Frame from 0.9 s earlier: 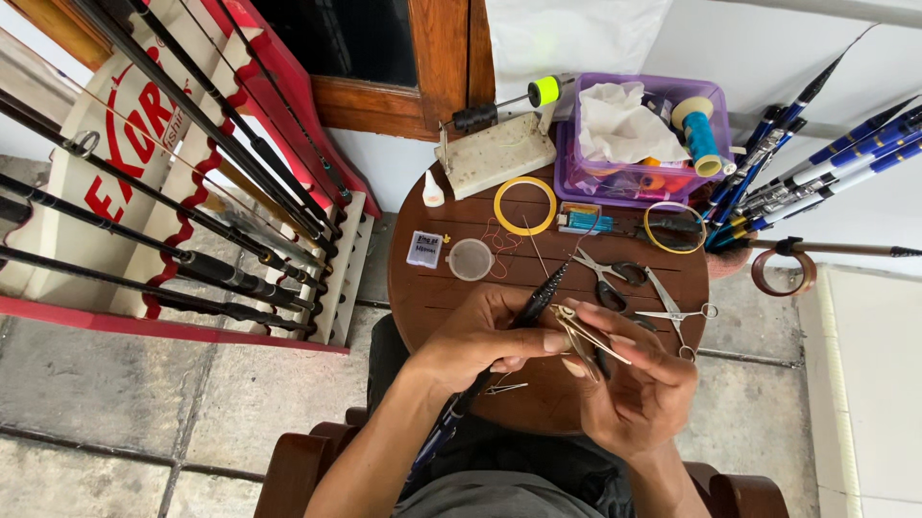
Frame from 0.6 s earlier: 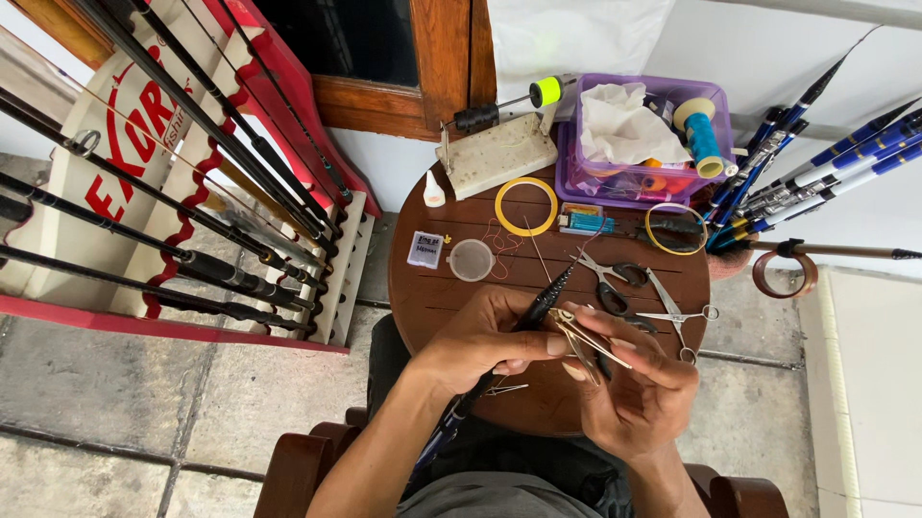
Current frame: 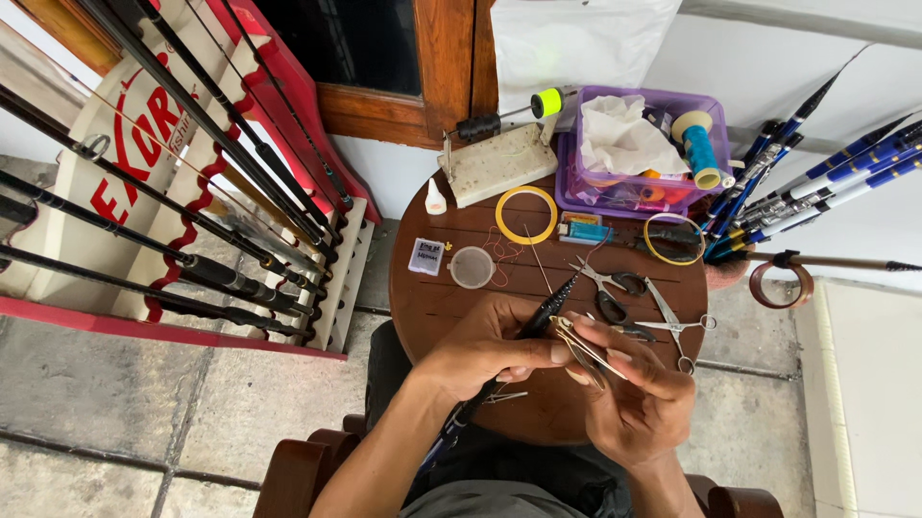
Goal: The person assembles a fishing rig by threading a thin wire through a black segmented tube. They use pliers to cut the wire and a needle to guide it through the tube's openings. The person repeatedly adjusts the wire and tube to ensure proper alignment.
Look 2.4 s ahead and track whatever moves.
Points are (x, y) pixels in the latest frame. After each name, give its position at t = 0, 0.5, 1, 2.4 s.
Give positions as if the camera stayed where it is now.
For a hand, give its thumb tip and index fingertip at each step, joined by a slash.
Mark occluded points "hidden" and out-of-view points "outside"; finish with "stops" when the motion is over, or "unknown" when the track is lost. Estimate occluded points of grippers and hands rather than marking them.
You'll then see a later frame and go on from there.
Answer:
black and blue telescopic fishing rod: (496, 381) (462, 365) (465, 351) (550, 361)
metal nail clipper: (586, 350) (626, 370) (567, 390) (575, 383)
left hand: (566, 358)/(576, 344) (548, 312)/(542, 306) (540, 296)/(537, 288) (539, 292)/(553, 298)
right hand: (580, 374)/(620, 363) (618, 389)/(655, 355) (560, 371)/(579, 371) (601, 313)/(593, 311)

